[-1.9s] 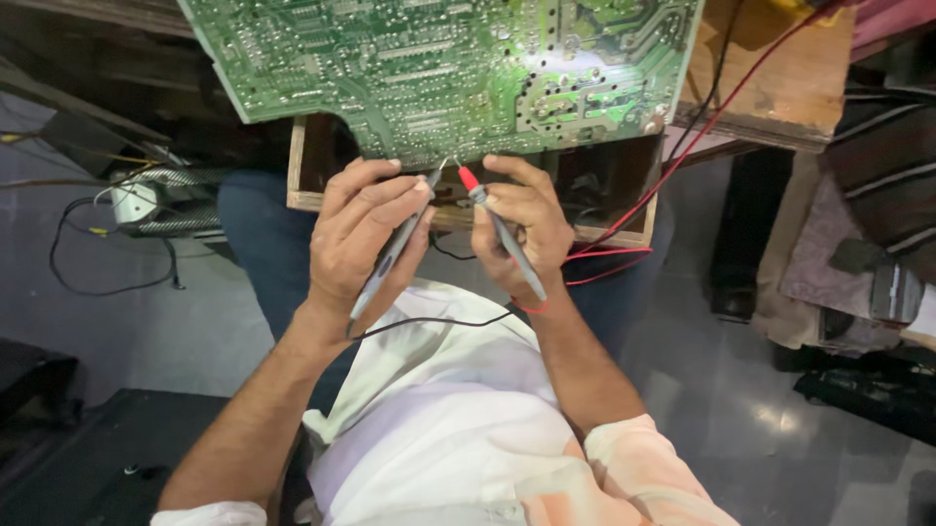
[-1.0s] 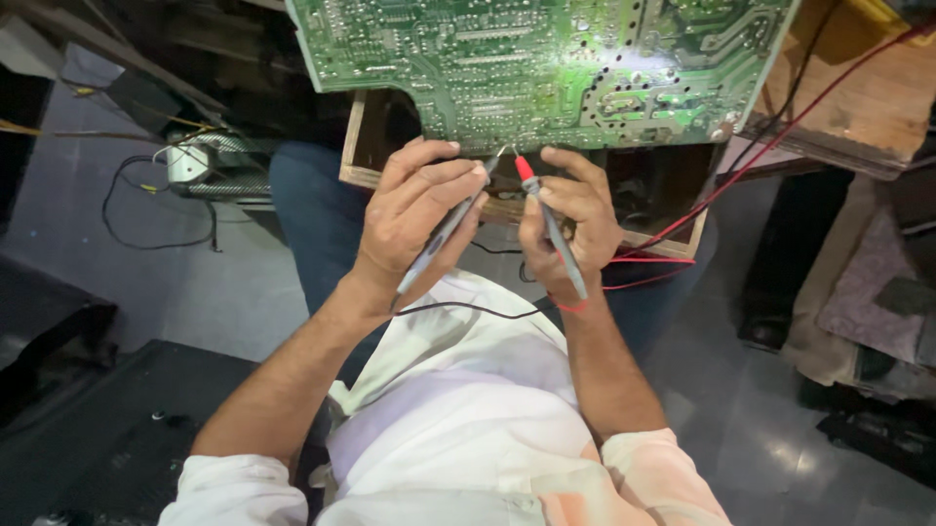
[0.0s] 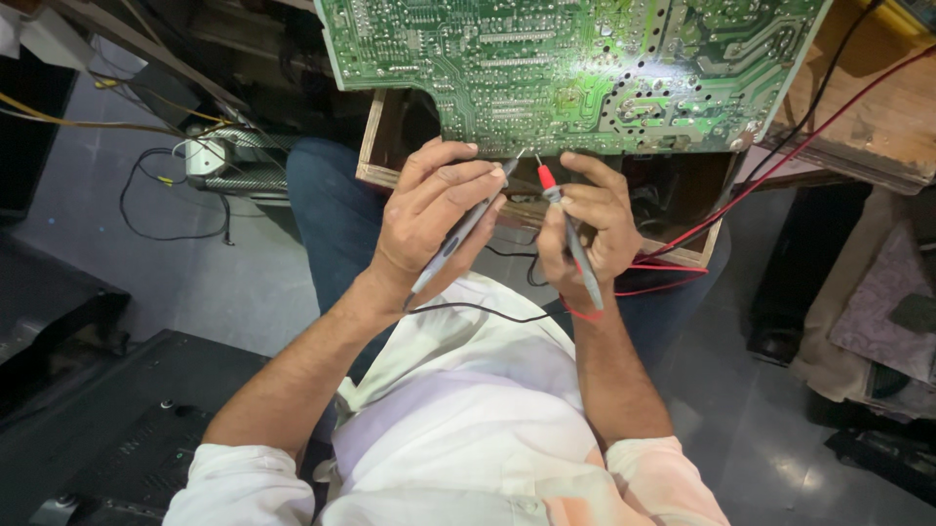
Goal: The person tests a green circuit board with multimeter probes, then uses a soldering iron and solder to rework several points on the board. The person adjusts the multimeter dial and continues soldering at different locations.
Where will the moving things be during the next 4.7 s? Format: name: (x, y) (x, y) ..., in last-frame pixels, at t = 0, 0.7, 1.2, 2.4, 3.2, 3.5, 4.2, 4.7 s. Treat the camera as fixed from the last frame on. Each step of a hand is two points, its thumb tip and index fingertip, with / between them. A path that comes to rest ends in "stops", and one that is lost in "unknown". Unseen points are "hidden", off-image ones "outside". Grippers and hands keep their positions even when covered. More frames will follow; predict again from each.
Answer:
grey probe with black lead: (456, 237) (484, 241) (486, 242) (494, 251) (527, 252) (527, 253) (513, 264) (501, 265)
red-tipped probe with red lead: (572, 241) (591, 243) (593, 244) (599, 251) (631, 253) (630, 253) (620, 265) (607, 265)
left hand: (497, 202)/(502, 177) (521, 207)/(529, 183) (522, 211)/(530, 188) (530, 218)/(539, 196) (564, 216)/(576, 196) (563, 217)/(573, 196) (552, 229)/(562, 210) (539, 231)/(547, 212)
right hand: (553, 201)/(569, 202) (574, 203)/(591, 205) (575, 205)/(593, 208) (580, 210)/(598, 213) (609, 208)/(632, 214) (608, 210)/(632, 213) (601, 221)/(623, 226) (591, 222)/(610, 229)

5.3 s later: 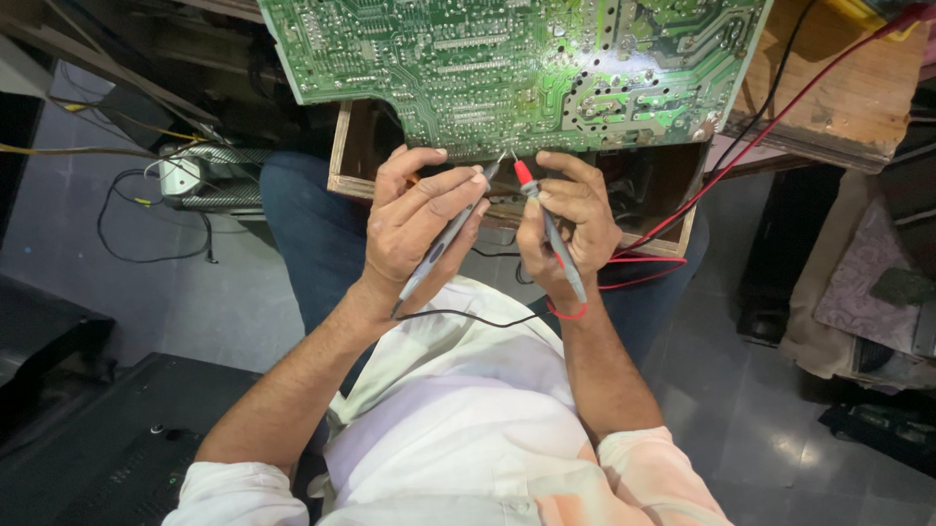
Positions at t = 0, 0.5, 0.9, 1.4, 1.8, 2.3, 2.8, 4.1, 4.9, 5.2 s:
right hand: (532, 195)/(548, 198) (530, 196)/(548, 200) (533, 191)/(554, 192) (539, 191)/(558, 197) (534, 196)/(551, 202) (546, 200)/(561, 204) (550, 199)/(565, 201) (544, 200)/(560, 201) stops

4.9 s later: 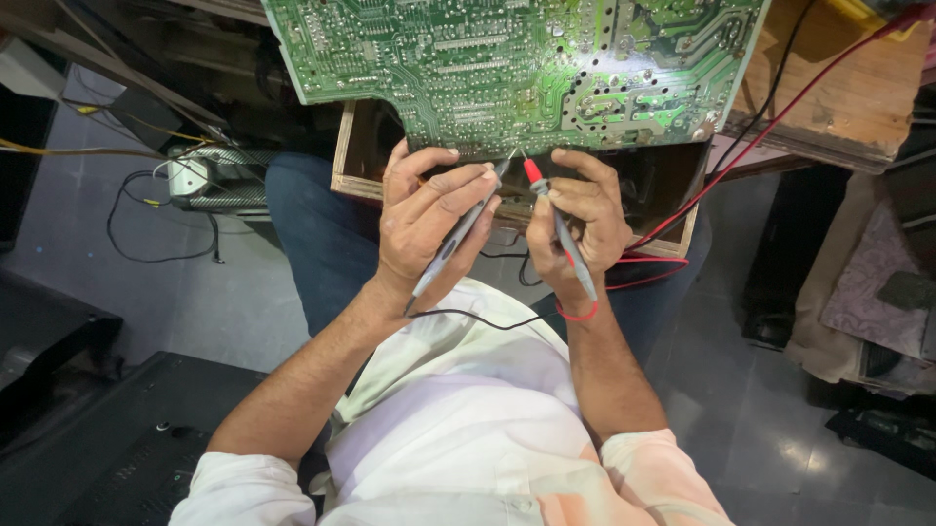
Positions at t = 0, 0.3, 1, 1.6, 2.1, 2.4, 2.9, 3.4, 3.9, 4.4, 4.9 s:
red-tipped probe with red lead: (563, 234) (563, 234) (574, 235) (569, 236) (565, 231) (560, 231) (563, 235) (576, 244) (579, 239) stops
left hand: (492, 201)/(494, 179) (491, 202)/(494, 178) (502, 204)/(506, 180) (494, 204)/(496, 182) (490, 203)/(487, 183) (485, 203)/(483, 181) (484, 210)/(482, 189) (496, 213)/(497, 194) (504, 206)/(507, 184) stops
right hand: (541, 195)/(558, 198) (543, 195)/(560, 197) (552, 194)/(572, 198) (547, 197)/(563, 199) (545, 192)/(558, 193) (540, 193)/(555, 195) (541, 197)/(557, 197) (561, 201)/(576, 206) stops

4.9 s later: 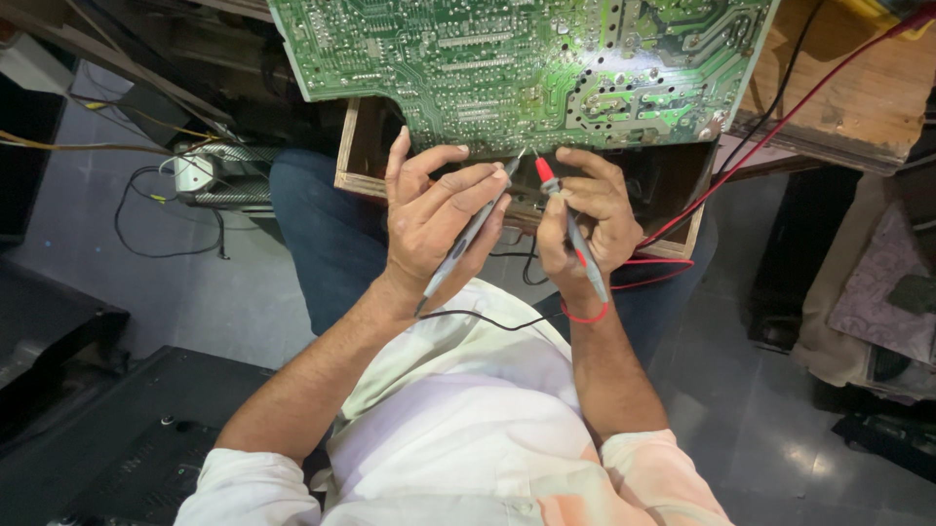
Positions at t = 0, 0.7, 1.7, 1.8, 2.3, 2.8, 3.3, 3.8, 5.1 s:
red-tipped probe with red lead: (575, 234) (575, 235) (583, 230) (583, 231) (581, 231) (576, 235) (572, 236) (581, 239) (596, 243)
right hand: (554, 193)/(571, 197) (554, 192)/(572, 196) (563, 192)/(582, 192) (562, 191)/(581, 192) (559, 191)/(579, 192) (554, 196)/(573, 198) (550, 197)/(568, 198) (567, 196)/(580, 201) (572, 200)/(583, 201)

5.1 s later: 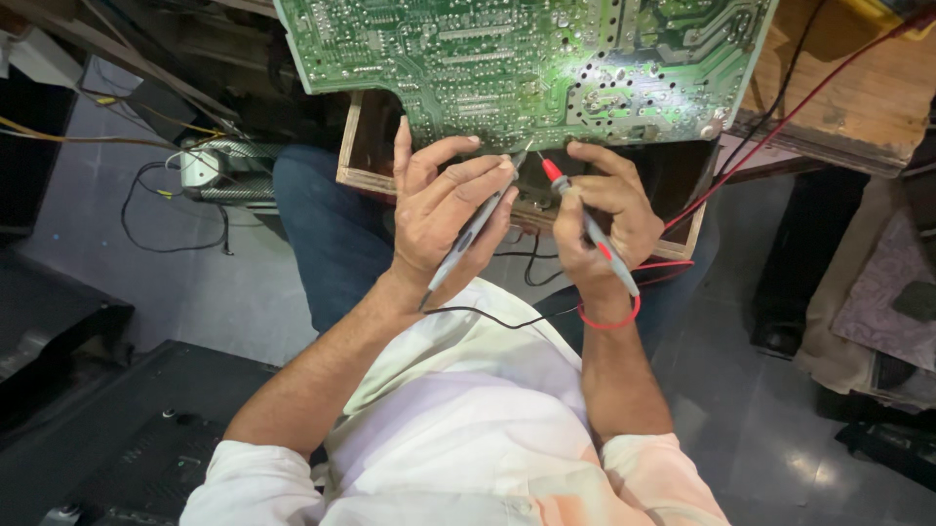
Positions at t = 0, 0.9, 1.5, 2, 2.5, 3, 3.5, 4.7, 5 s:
green circuit board: (521, 47) (521, 47) (521, 47) (521, 47) (521, 47) (521, 47) (521, 47) (492, 44) (493, 44)
grey probe with black lead: (472, 229) (461, 218) (460, 220) (458, 223) (458, 223) (455, 222) (450, 221) (337, 204) (345, 208)
red-tipped probe with red lead: (592, 231) (579, 218) (581, 220) (585, 224) (580, 223) (579, 221) (577, 231) (525, 175) (529, 175)
left hand: (508, 194)/(510, 171) (498, 186)/(499, 163) (497, 186)/(498, 163) (495, 188)/(495, 167) (493, 187)/(493, 166) (491, 184)/(490, 165) (489, 185)/(488, 164) (361, 164)/(343, 126) (370, 160)/(356, 126)
right hand: (569, 187)/(579, 188) (560, 175)/(572, 177) (562, 177)/(571, 180) (563, 177)/(574, 183) (562, 178)/(572, 184) (562, 178)/(575, 184) (560, 192)/(571, 196) (503, 134)/(501, 139) (505, 133)/(502, 138)

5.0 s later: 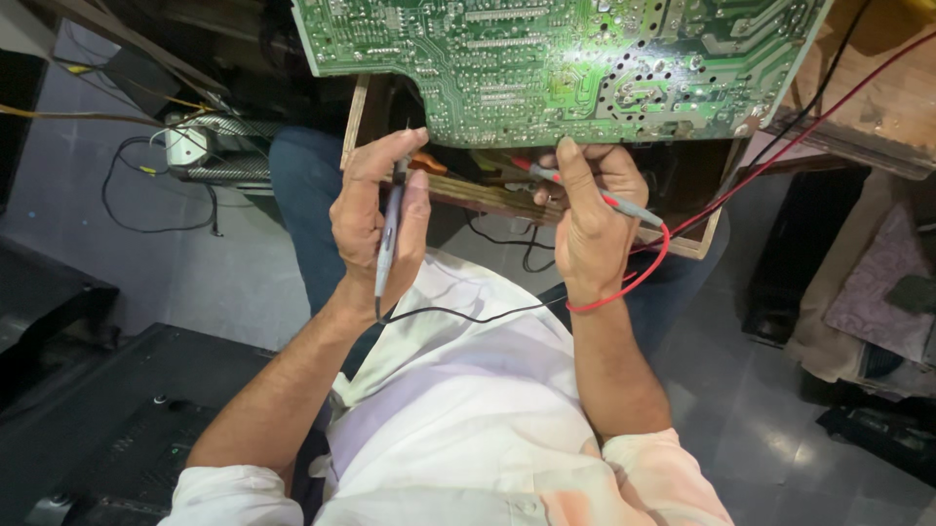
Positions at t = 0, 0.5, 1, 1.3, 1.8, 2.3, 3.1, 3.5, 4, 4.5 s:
green circuit board: (546, 39) (539, 39) (542, 44) (543, 46) (543, 60) (588, 51) outside outside outside outside
grey probe with black lead: (390, 228) (391, 223) (401, 217) (407, 213) (367, 262) (346, 167) outside outside (399, 130) (509, 99)
red-tipped probe with red lead: (592, 193) (582, 185) (587, 187) (594, 192) (599, 208) (615, 254) (629, 236) (631, 184) (649, 186) (648, 184)
left hand: (418, 173)/(408, 137) (420, 171)/(419, 136) (434, 171)/(415, 125) (445, 169)/(410, 114) (407, 152)/(388, 120) unknown
right hand: (567, 146)/(563, 151) (562, 138)/(558, 139) (566, 142)/(560, 145) (569, 144)/(560, 158) (573, 161)/(563, 174) (583, 200)/(573, 212) (621, 188)/(611, 196) (625, 131)/(611, 144) (643, 131)/(628, 143) (636, 132)/(621, 146)

